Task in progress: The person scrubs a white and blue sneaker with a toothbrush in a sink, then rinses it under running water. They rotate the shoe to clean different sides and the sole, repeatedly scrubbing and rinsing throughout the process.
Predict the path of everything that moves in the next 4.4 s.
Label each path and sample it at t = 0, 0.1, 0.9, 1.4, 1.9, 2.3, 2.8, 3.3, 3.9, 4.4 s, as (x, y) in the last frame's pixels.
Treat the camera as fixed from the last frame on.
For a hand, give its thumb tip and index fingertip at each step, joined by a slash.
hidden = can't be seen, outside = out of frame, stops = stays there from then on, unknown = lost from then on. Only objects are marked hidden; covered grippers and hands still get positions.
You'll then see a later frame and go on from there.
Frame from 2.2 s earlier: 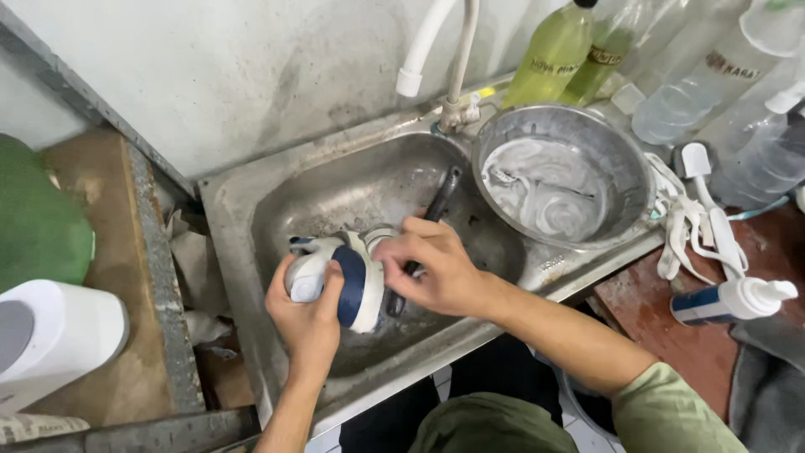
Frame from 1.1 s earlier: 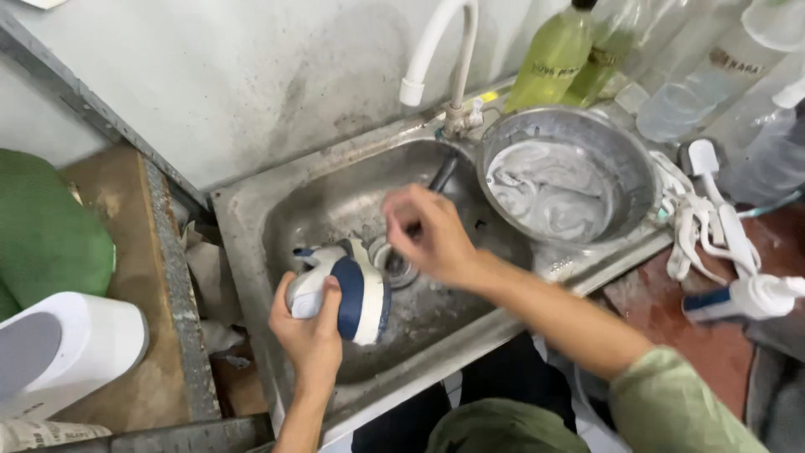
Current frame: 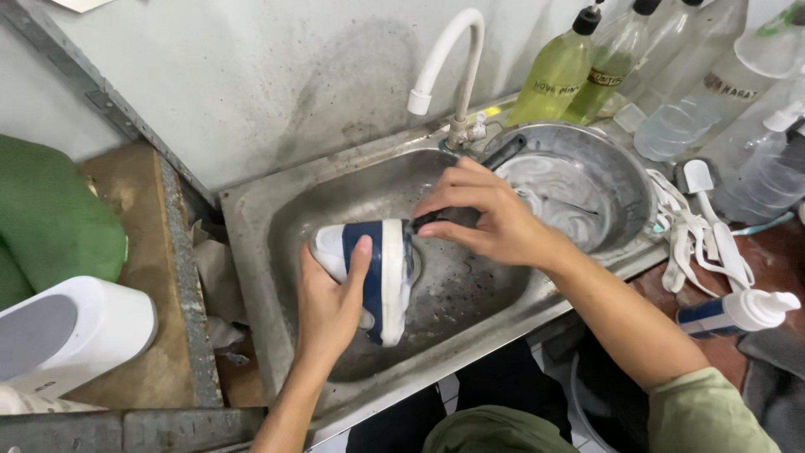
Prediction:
black toothbrush: (468, 184) (451, 182) (441, 172) (442, 217) (447, 204) (478, 158) (469, 201) (439, 243) (469, 216) (450, 229)
left hand: (368, 248)/(339, 244) (351, 238)/(328, 240) (349, 214)/(325, 223) (343, 213)/(317, 223) (348, 221)/(325, 226) (382, 238)/(359, 236) (388, 240)/(359, 245) (386, 227)/(355, 232) (385, 221)/(360, 236) (371, 219)/(349, 231)
right hand: (414, 242)/(413, 226) (398, 247)/(398, 229) (389, 231)/(392, 227) (406, 271)/(396, 272) (401, 267)/(400, 260) (432, 196)/(431, 180) (425, 216)/(424, 221) (393, 282)/(393, 290) (412, 248)/(408, 256) (395, 262)/(388, 265)

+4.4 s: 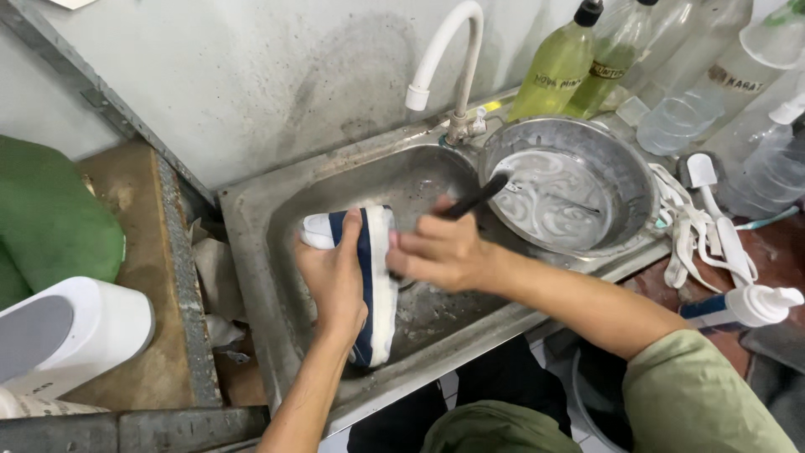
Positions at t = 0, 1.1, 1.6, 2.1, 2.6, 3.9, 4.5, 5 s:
white and blue sneaker: (365, 279) (360, 291) (374, 263) (363, 258) (361, 261) (358, 282) (379, 305) (367, 293)
black toothbrush: (448, 226) (597, 206) (492, 187) (478, 197) (472, 238) (477, 213) (463, 261) (472, 261)
left hand: (369, 217)/(347, 229) (379, 251)/(343, 248) (391, 250)/(354, 257) (392, 249)/(366, 255) (401, 273)/(363, 290) (377, 294)/(349, 300) (410, 349)/(363, 343) (399, 326)/(348, 342)
right hand: (393, 260)/(386, 263) (560, 228)/(551, 221) (437, 198)/(433, 182) (430, 219)/(427, 235) (415, 290)/(418, 295) (429, 242)/(432, 247) (426, 288)/(436, 295) (424, 289)/(436, 300)

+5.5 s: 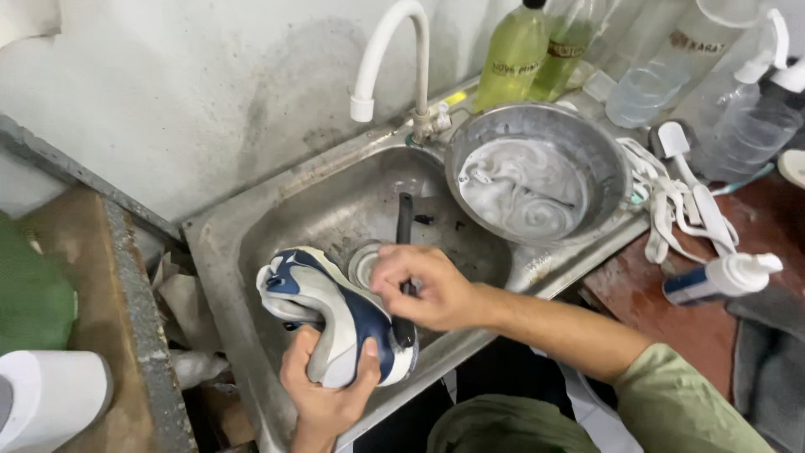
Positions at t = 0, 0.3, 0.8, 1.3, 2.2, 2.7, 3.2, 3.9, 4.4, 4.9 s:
white and blue sneaker: (337, 317) (350, 319) (373, 348) (319, 326) (364, 302) (348, 292) (317, 272) (240, 243) (250, 244) (192, 227)
black toothbrush: (405, 269) (416, 270) (434, 291) (585, 229) (587, 210) stops
dark gray cloth: hidden hidden hidden outside outside (425, 272) (413, 258) (393, 280) (364, 238) (362, 295)
left hand: (375, 352)/(329, 376) (385, 383)/(323, 386) (390, 426)/(361, 402) (270, 350)/(290, 336) (355, 283)/(319, 306) (431, 327)/(374, 355) (352, 297)/(306, 316) (168, 203)/(156, 227) (337, 255)/(281, 231) (137, 197)/(141, 181)
right hand: (376, 293)/(375, 297) (392, 304)/(394, 303) (399, 290)/(402, 284) (546, 222)/(550, 197) outside (399, 250)/(389, 251) (354, 236)/(354, 240) (395, 255)/(399, 248) (322, 169)/(307, 133) (357, 317)/(349, 309)

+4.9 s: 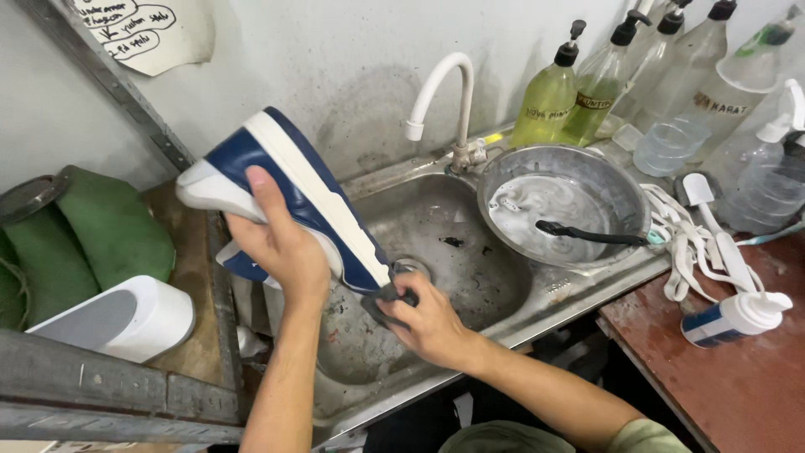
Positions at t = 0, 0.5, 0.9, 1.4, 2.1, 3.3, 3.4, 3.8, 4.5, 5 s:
white and blue sneaker: (287, 201) (328, 217) (321, 221) (302, 215) (312, 191) (367, 240) (366, 242) (345, 239) (345, 255) (367, 304)
black toothbrush: (592, 235) (592, 235) (592, 235) (592, 235) (592, 235) (592, 235) (592, 235) (592, 235) (592, 235) (563, 235)
dark gray cloth: (392, 299) (459, 290) (436, 240) (440, 265) (448, 242) (458, 194) (426, 210) (574, 318) (770, 377) (770, 377)
left hand: (262, 172)/(260, 166) (309, 196)/(312, 173) (373, 242)/(322, 192) (317, 208)/(264, 184) (340, 201)/(330, 175) (338, 196)/(379, 188) (334, 196)/(371, 180) (287, 192)/(325, 199) (298, 224)/(323, 225) (322, 257)/(361, 261)
right hand: (387, 315)/(381, 305) (457, 317)/(464, 305) (417, 224)/(417, 207) (427, 295)/(437, 276) (431, 294)/(434, 266) (450, 213)/(446, 198) (419, 235)/(422, 221) (558, 314)/(548, 296) (623, 277)/(621, 272) (534, 236)/(526, 230)

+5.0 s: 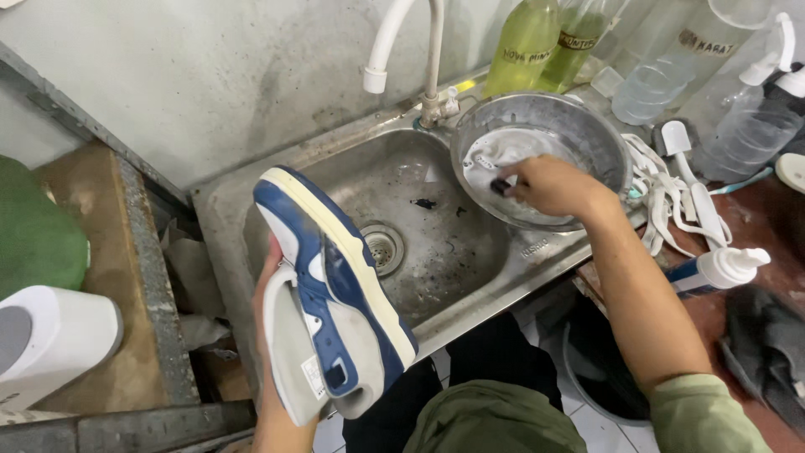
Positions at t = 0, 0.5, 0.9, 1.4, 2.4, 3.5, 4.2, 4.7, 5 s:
white and blue sneaker: (333, 289) (362, 272) (354, 262) (339, 281) (324, 272) (325, 240) (350, 161) (359, 140) (343, 127)
black toothbrush: (543, 195) (442, 190) (437, 190) (426, 230) (518, 201) (539, 202) (558, 163) (470, 90) (440, 144)
left hand: (274, 241)/(322, 241) (291, 304)/(345, 274) (373, 309)/(369, 280) (341, 296)/(342, 315) (323, 291)/(325, 290) (331, 241)/(329, 256) (356, 164)/(354, 184) (373, 145)/(364, 171) (354, 139)/(346, 167)
right hand: (511, 197)/(503, 189) (409, 193)/(401, 184) (403, 197)/(400, 185) (389, 258)/(389, 255) (488, 215)/(496, 211) (413, 138)/(457, 146) (532, 177)/(531, 170) (436, 96)/(427, 81) (407, 164)/(402, 165)

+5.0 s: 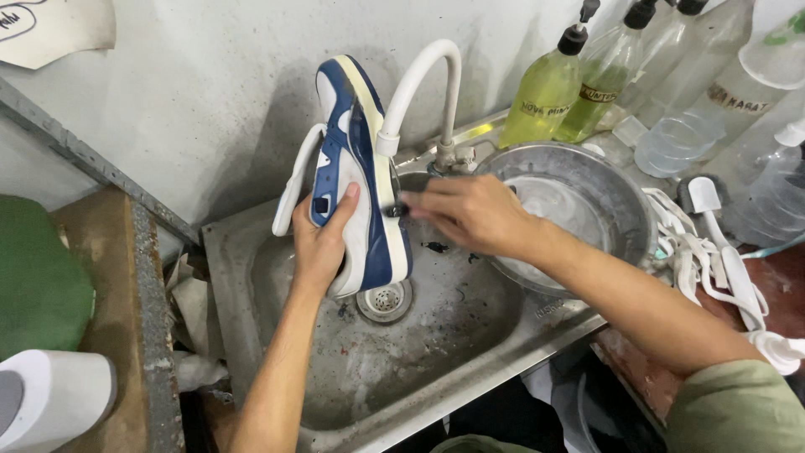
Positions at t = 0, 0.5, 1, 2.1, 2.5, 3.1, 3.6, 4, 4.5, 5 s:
white and blue sneaker: (355, 182) (332, 160) (329, 157) (327, 161) (310, 164) (311, 188) (346, 190) (351, 199) (371, 226) (372, 222)
black toothbrush: (453, 205) (453, 216) (459, 235) (437, 219) (418, 223) (429, 212) (435, 212) (468, 180) (485, 142) (483, 138)
left hand: (365, 194)/(356, 221) (343, 168)/(339, 196) (330, 134)/(321, 149) (355, 150)/(325, 134) (354, 200)/(292, 160) (348, 193)/(282, 170) (374, 185)/(329, 161) (367, 180)/(328, 169) (358, 177)/(332, 175) (361, 162)/(337, 163)
right hand: (419, 221)/(414, 221) (415, 231)/(408, 232) (425, 251)/(421, 231) (399, 201)/(399, 197) (379, 175)/(378, 191) (388, 169)/(386, 188) (417, 168)/(409, 179) (440, 167)/(429, 173) (455, 157)/(443, 145) (452, 164)/(444, 148)

